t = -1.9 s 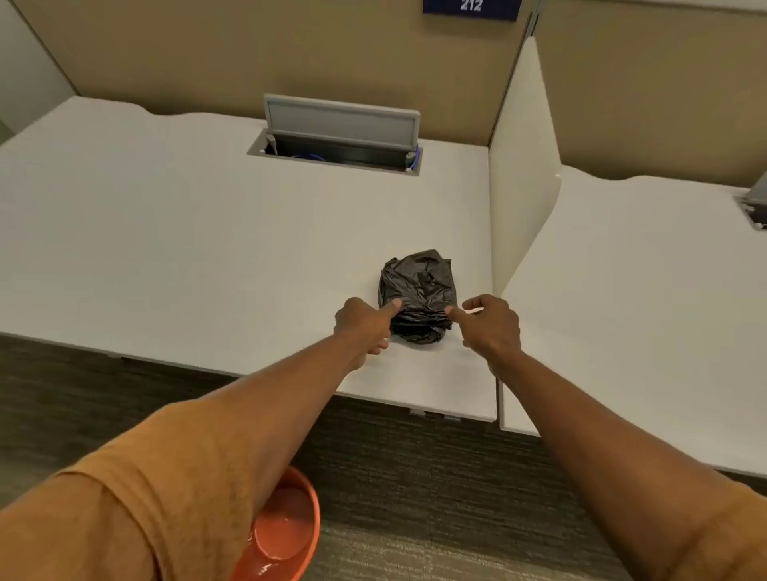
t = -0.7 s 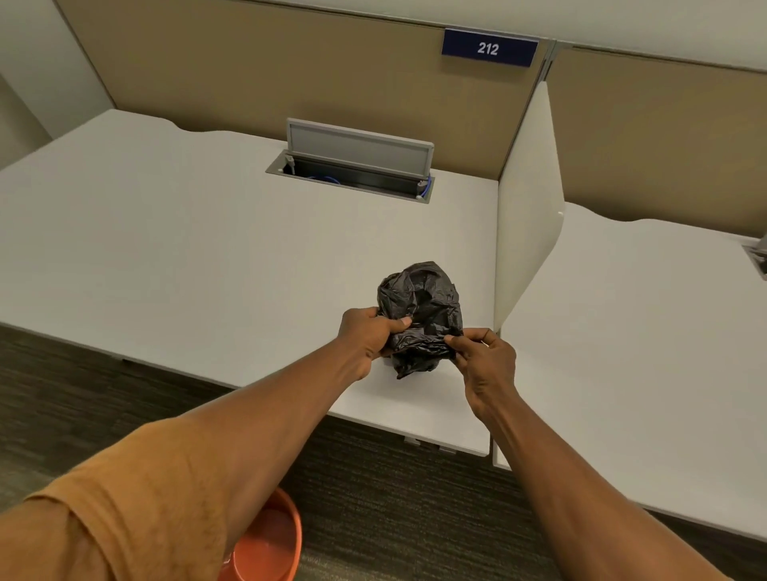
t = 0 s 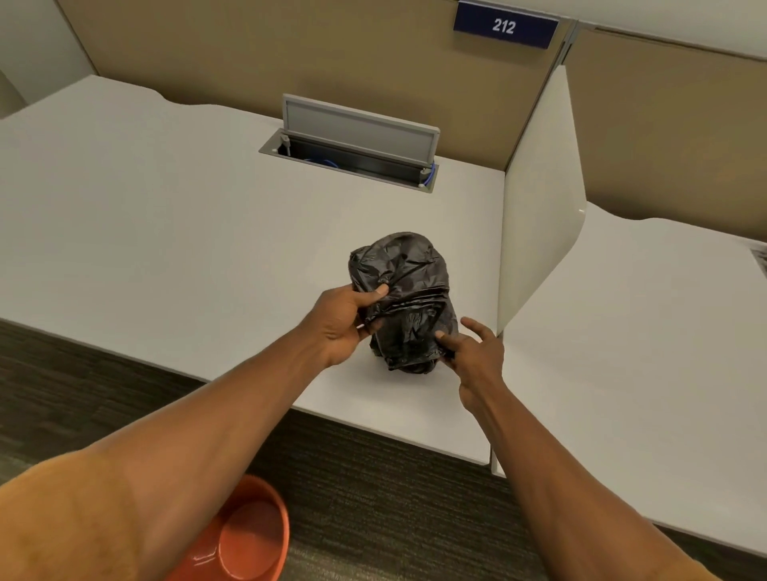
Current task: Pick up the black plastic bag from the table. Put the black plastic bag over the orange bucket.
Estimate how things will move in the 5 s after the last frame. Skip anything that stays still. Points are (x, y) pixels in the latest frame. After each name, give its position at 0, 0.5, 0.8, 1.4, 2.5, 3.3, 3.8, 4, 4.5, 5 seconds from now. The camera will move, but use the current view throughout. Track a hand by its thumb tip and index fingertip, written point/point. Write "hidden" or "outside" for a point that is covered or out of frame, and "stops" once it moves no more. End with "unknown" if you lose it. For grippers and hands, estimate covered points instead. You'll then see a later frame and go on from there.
black plastic bag: (400, 287) (358, 310) (353, 331) (226, 426) outside outside outside outside outside outside
left hand: (388, 296)/(387, 289) (345, 322)/(347, 313) (334, 346)/(335, 336) (196, 436)/(227, 409) outside/(25, 559) (60, 531)/(97, 540) outside outside outside outside
right hand: (438, 335)/(456, 321) (421, 343)/(447, 336) (428, 334)/(459, 336) (256, 405)/(256, 413) (174, 450)/(173, 443) outside (160, 540)/(173, 544) (147, 542)/(169, 539) outside/(113, 579) (113, 570)/(109, 567)

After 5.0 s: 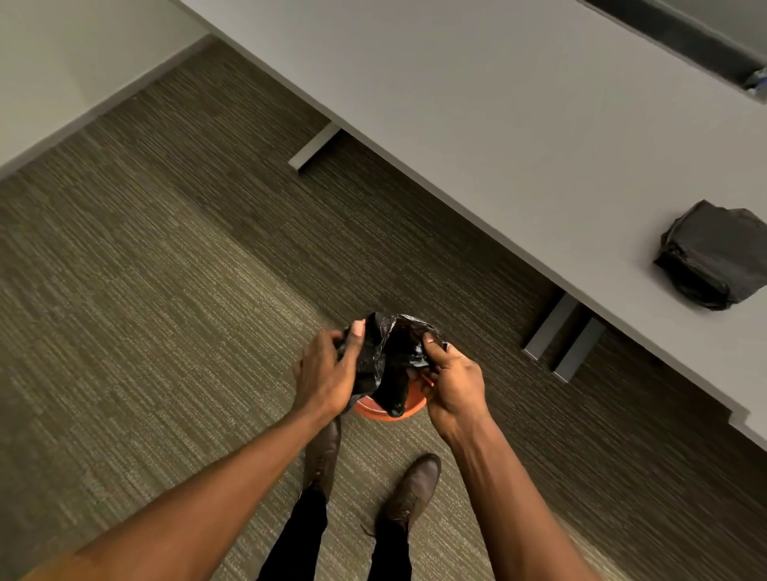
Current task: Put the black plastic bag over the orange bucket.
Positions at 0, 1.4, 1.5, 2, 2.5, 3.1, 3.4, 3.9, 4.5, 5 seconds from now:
black plastic bag: (391, 356) (375, 378) (372, 367) (380, 305) (366, 358) (387, 367) (387, 370) (391, 375) (384, 390) (389, 375)
left hand: (361, 324)/(347, 339) (317, 330)/(329, 343) (306, 321)/(319, 328) (266, 275)/(274, 253) (273, 332)/(281, 344) (303, 337)/(306, 343) (312, 345)/(323, 359) (327, 359)/(342, 364) (325, 370)/(331, 383) (332, 348)/(330, 352)
right hand: (420, 341)/(415, 337) (433, 371)/(430, 366) (432, 368)/(432, 373) (496, 334)/(501, 310) (459, 383)/(458, 390) (467, 378)/(455, 385) (451, 382)/(449, 390) (445, 374)/(432, 377) (441, 404)/(434, 407) (442, 368)/(442, 368)

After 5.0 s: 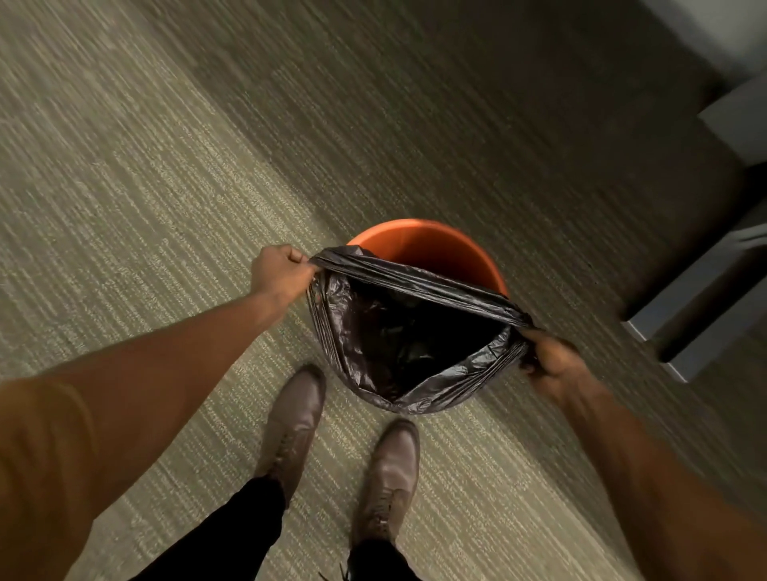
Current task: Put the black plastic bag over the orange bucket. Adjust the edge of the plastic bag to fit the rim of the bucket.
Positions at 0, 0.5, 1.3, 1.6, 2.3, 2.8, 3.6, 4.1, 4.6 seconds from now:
black plastic bag: (413, 332) (413, 331) (419, 320) (421, 319) (422, 318) (417, 321) (418, 317) (410, 318) (408, 316)
left hand: (318, 268)/(312, 273) (330, 267)/(321, 255) (370, 235)/(368, 228) (374, 236)/(369, 231) (375, 237)/(371, 231) (365, 237)/(364, 236) (357, 303)/(342, 304) (311, 322)/(315, 315) (309, 311)/(310, 307)
right hand: (511, 333)/(513, 334) (513, 316)/(517, 313) (496, 266)/(499, 261) (494, 261)/(496, 258) (454, 233)/(456, 231) (390, 216)/(396, 220) (374, 230)/(372, 229) (367, 235)/(367, 234) (359, 229)/(376, 232)

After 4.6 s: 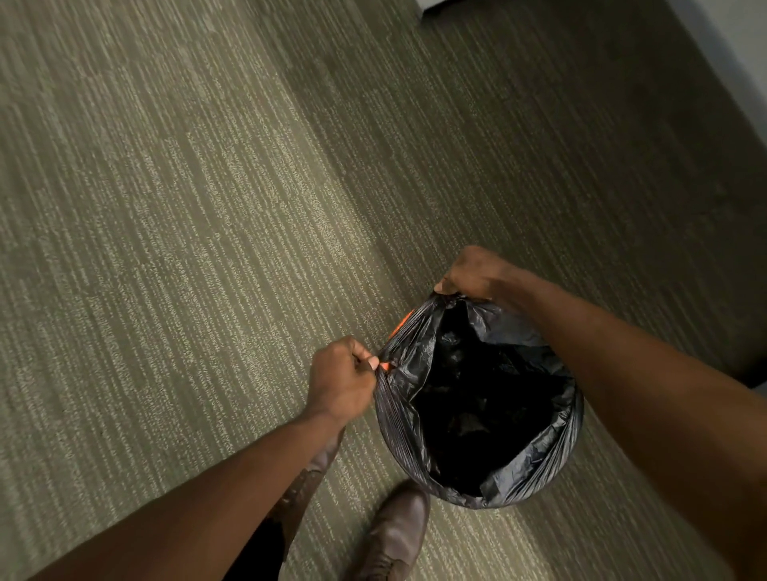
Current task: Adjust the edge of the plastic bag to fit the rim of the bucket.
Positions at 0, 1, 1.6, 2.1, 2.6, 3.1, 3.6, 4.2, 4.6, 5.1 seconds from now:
left hand: (369, 364)/(375, 363) (371, 423)/(380, 417) (372, 417)/(376, 417) (379, 400)/(380, 418) (384, 461)/(396, 446) (386, 476)/(386, 467) (390, 478)/(390, 475) (482, 544)/(452, 458) (471, 535)/(436, 477) (476, 451)/(423, 394)
right hand: (439, 288)/(457, 297) (553, 313)/(553, 324) (591, 391)/(570, 401) (561, 443)/(555, 443) (563, 446)/(547, 448) (546, 457)/(537, 453) (512, 432)/(526, 404) (475, 430)/(489, 426) (466, 357)/(483, 315) (473, 435)/(480, 388)

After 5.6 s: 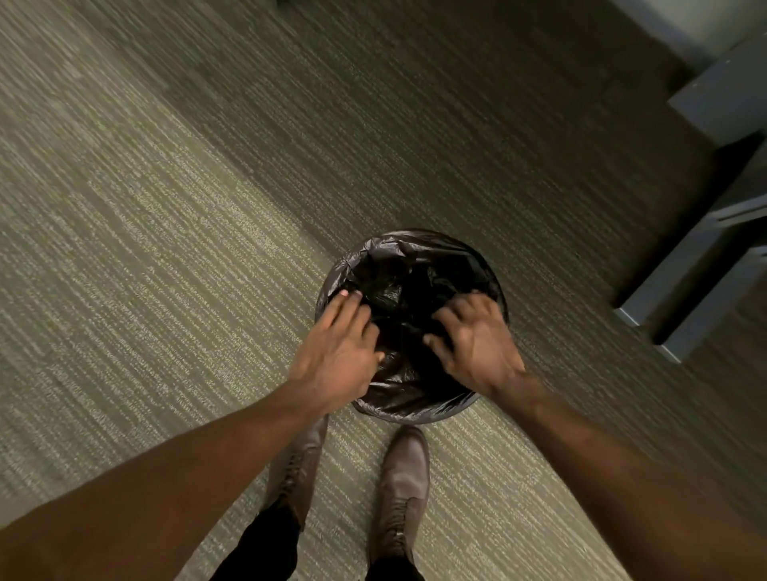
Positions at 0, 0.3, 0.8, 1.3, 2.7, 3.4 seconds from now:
black plastic bag: (412, 326) (412, 326) (411, 325) (412, 325) (597, 262) (597, 261)
orange bucket: (412, 326) (412, 326) (411, 326) (412, 325) (597, 262) (597, 261)
left hand: (378, 351)/(358, 325) (329, 334)/(286, 309) (323, 338)/(320, 338) (330, 331)/(314, 309) (519, 238)/(517, 224) (549, 288)/(530, 303)
right hand: (429, 336)/(439, 315) (490, 340)/(520, 333) (493, 355)/(477, 355) (478, 369)/(489, 364) (643, 321)/(648, 327) (632, 322)/(637, 329)

